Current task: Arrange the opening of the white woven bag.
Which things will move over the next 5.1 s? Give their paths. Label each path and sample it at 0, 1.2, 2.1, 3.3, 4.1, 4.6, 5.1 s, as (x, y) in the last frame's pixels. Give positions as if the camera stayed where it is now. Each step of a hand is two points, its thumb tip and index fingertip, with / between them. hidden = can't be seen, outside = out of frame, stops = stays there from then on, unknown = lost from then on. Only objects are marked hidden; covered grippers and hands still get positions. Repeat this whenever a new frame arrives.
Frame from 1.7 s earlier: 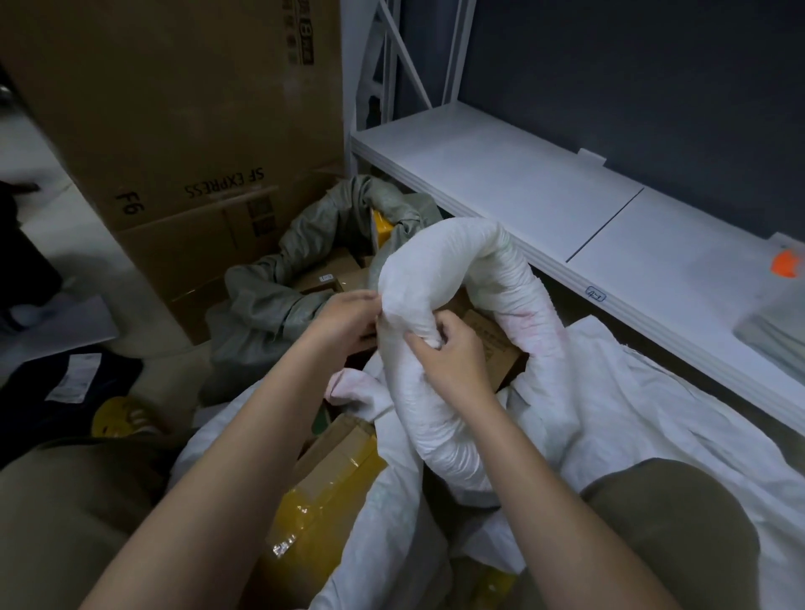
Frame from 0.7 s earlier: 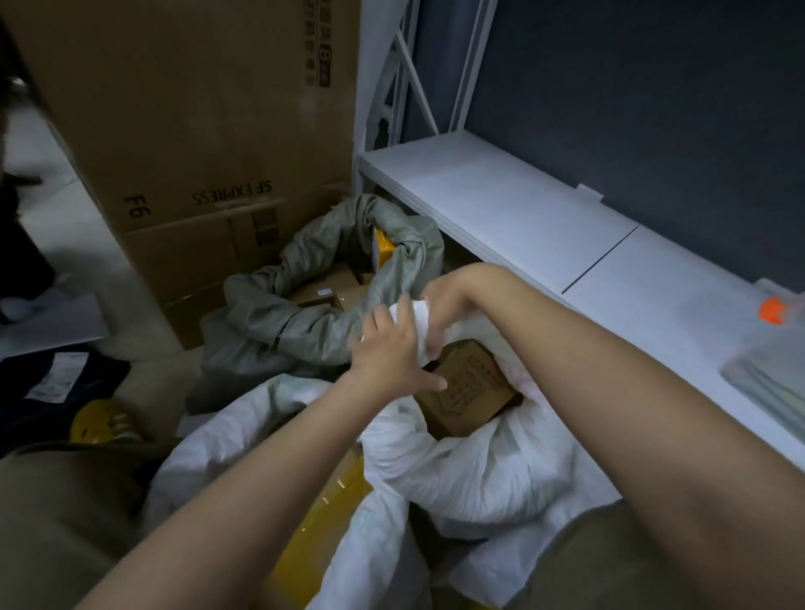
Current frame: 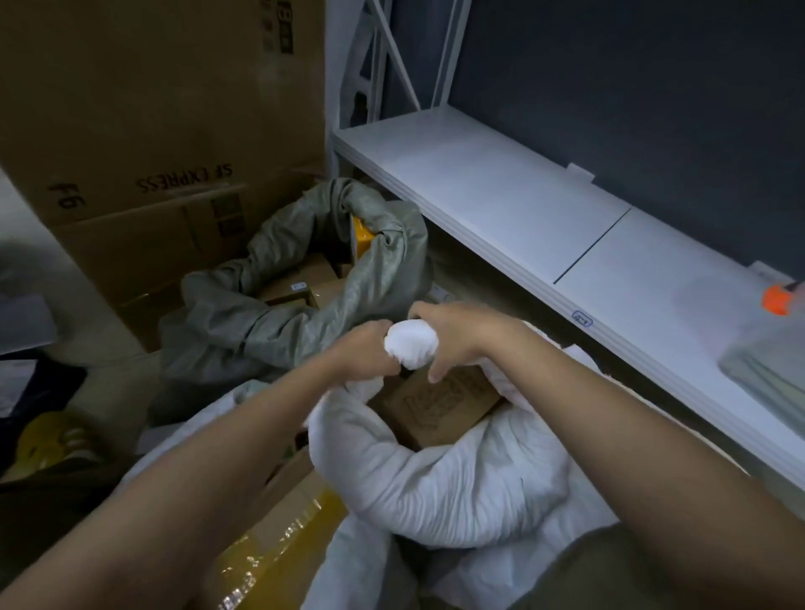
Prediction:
white woven bag with pink-marked rim and small carton: (447, 447) (424, 471) (426, 459) (435, 392) (427, 393) (435, 397) (437, 402)
left hand: (397, 361)/(394, 338) (441, 374)/(444, 317) (488, 355)/(501, 300) (564, 386)/(544, 356) (491, 436)/(466, 393) (377, 409)/(299, 390) (339, 383)/(338, 402)
right hand: (429, 372)/(416, 326) (441, 358)/(433, 349) (526, 327)/(495, 334) (574, 351)/(538, 354) (532, 406)/(504, 404) (507, 423)/(540, 429) (536, 445)/(550, 457)

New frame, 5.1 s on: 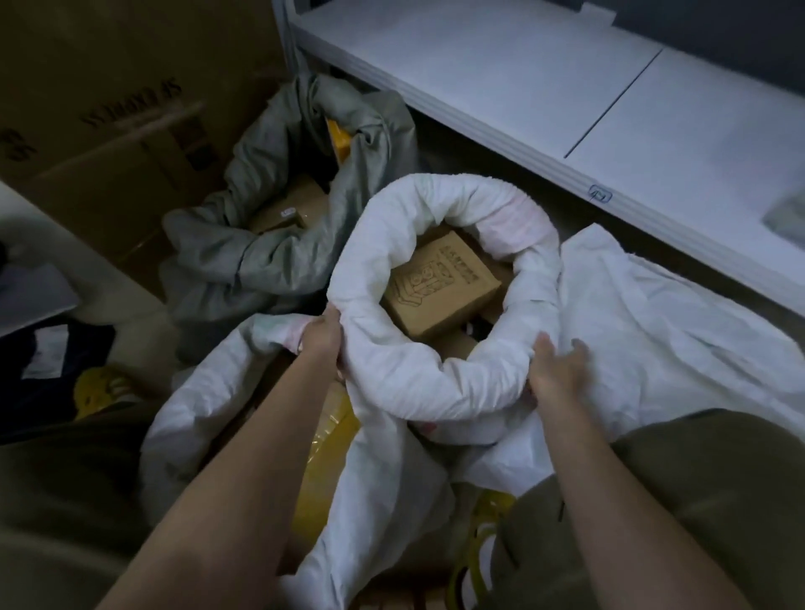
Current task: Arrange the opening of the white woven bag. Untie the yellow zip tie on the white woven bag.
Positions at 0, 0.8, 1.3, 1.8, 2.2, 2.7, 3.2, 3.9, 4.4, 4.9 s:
white woven bag with pink-marked rim and small carton: (447, 308) (446, 317) (442, 277) (446, 300) (445, 295) (450, 299) (437, 289) stops
white woven bag with long loose top: (673, 346) (673, 346) (673, 346) (673, 346) (673, 346) (673, 346) (595, 364) (604, 372) (625, 381) (580, 397)
left hand: (335, 299)/(341, 320) (389, 294)/(358, 259) (337, 202)/(328, 197) (351, 234)/(325, 220) (412, 295)/(400, 258) (469, 343)/(469, 325) (657, 419)/(639, 371) outside/(781, 383) outside outside
right hand: (547, 332)/(565, 343) (488, 335)/(518, 308) (541, 275)/(546, 261) (520, 302)/(535, 285) (489, 313)/(515, 252) (508, 361)/(497, 338) (746, 418)/(740, 374) outside outside outside/(803, 395)

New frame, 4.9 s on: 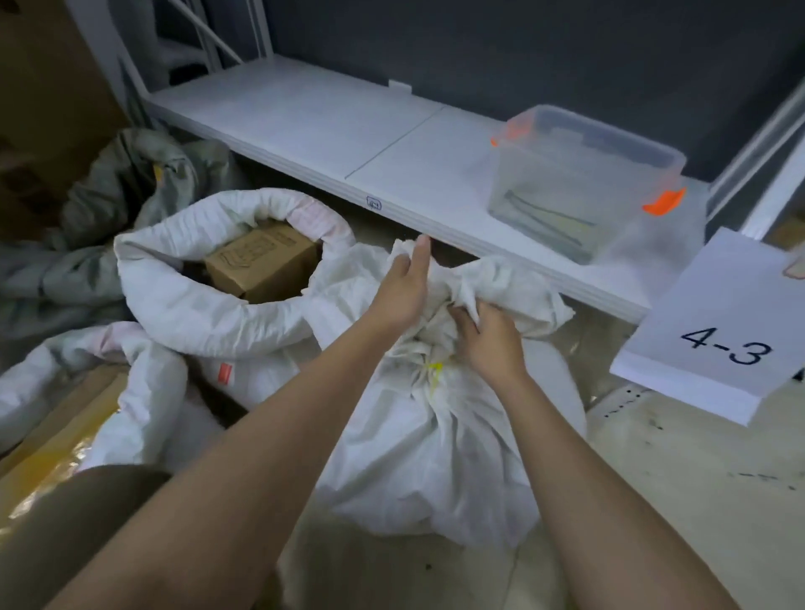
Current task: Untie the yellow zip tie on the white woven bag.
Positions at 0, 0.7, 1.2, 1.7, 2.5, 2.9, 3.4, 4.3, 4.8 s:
white woven bag with long loose top: (440, 396) (440, 442) (438, 505) (431, 477) (430, 462) (434, 460) (437, 464) stops
yellow zip tie: (435, 369) (435, 369) (435, 369) (433, 444) (446, 427) (456, 426) (458, 436) (460, 443) (455, 452)
left hand: (427, 238)/(431, 263) (451, 384)/(413, 323) (433, 391)/(404, 429) (411, 384)/(395, 415) (429, 446)/(417, 441) (433, 440)/(432, 448) (437, 448)/(434, 454) (437, 452)/(440, 462) (440, 457)/(440, 469)
right hand: (453, 304)/(460, 314) (413, 318)/(430, 327) (499, 445)/(489, 392) (436, 446)/(435, 447) (446, 424)/(444, 449) (451, 426)/(448, 449) (454, 437)/(451, 446) (451, 447)/(451, 456) (447, 457)/(442, 455)

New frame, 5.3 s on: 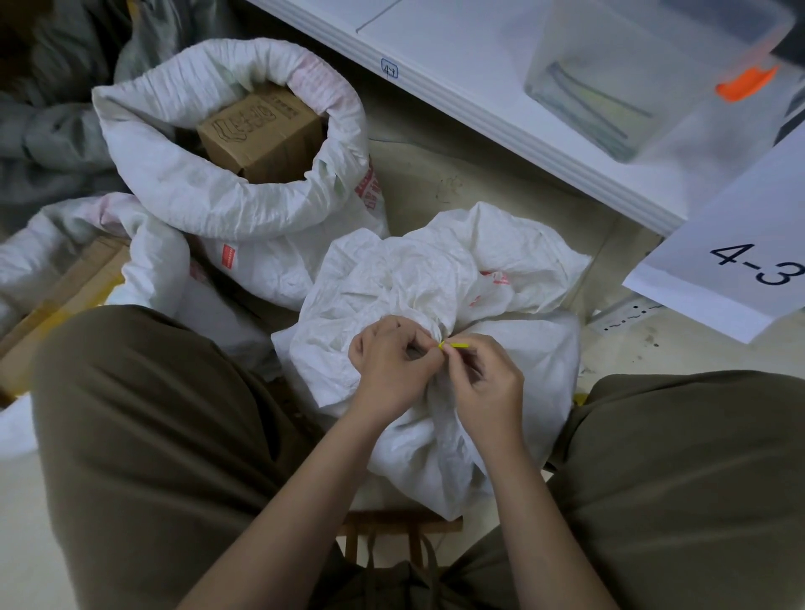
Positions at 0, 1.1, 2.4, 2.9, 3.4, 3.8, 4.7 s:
yellow zip tie: (453, 345) (456, 345) (445, 345) (446, 331) (413, 270) (487, 173) hidden
left hand: (444, 349)/(441, 358) (445, 348)/(440, 359) (443, 346)/(442, 356) (438, 331)/(437, 332) (399, 226)/(400, 229) (445, 106)/(446, 113) (549, 43)/(560, 38)
right hand: (452, 346)/(446, 344) (454, 346)/(449, 343) (451, 347)/(441, 333) (464, 340)/(454, 322) (404, 297)/(399, 294) (513, 206)/(492, 188) outside

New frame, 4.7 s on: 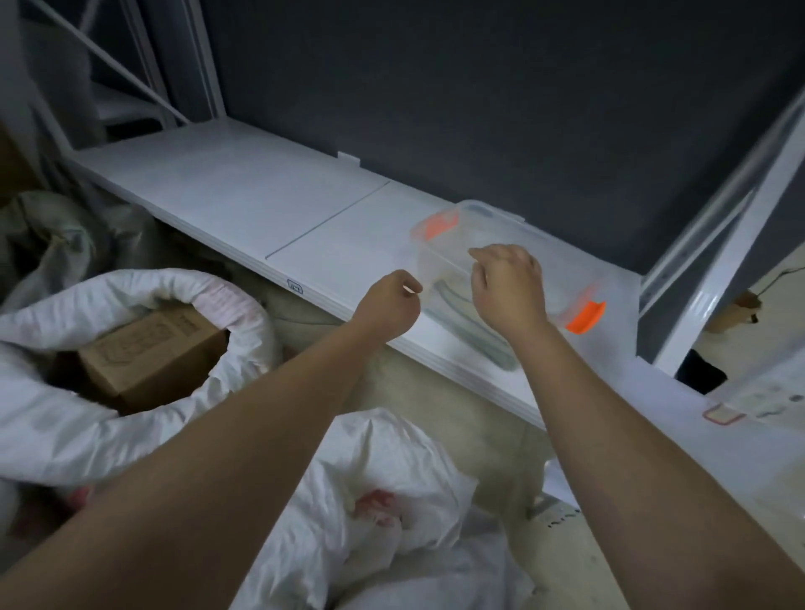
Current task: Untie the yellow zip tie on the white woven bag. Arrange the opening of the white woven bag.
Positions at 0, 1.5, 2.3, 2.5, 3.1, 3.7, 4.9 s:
white woven bag with long loose top: (377, 528) outside (268, 600) (256, 596) (288, 501) (316, 470) outside
left hand: (409, 295)/(420, 289) (198, 600)/(215, 522) (132, 484)/(65, 483) (122, 486)/(143, 456) (189, 353)/(170, 343) (234, 333)/(227, 320) outside
right hand: (483, 265)/(473, 251) (345, 502)/(342, 477) (379, 444)/(463, 382) (372, 481)/(440, 430) (343, 367)/(381, 313) (389, 359)/(403, 316) (411, 481)/(443, 447)

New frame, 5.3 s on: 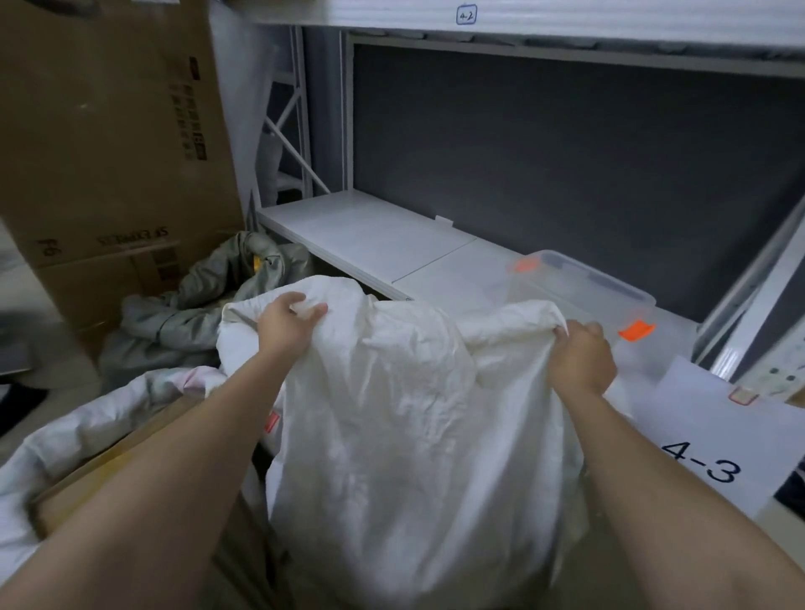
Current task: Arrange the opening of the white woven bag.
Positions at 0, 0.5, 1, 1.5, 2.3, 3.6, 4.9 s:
white woven bag with long loose top: (421, 447) (429, 434) (421, 453) (421, 477) (415, 488) (438, 437) (441, 370)
left hand: (323, 297)/(302, 292) (322, 313)/(319, 324) (288, 364)/(276, 348) (398, 386)/(384, 366) (398, 461)/(376, 448) (437, 339)/(427, 333) (427, 175)/(441, 166)
right hand: (569, 326)/(571, 335) (494, 340)/(506, 319) (514, 406)/(506, 377) (472, 435)/(495, 426) (444, 442)/(444, 445) (470, 334)/(473, 325) (499, 221)/(517, 219)

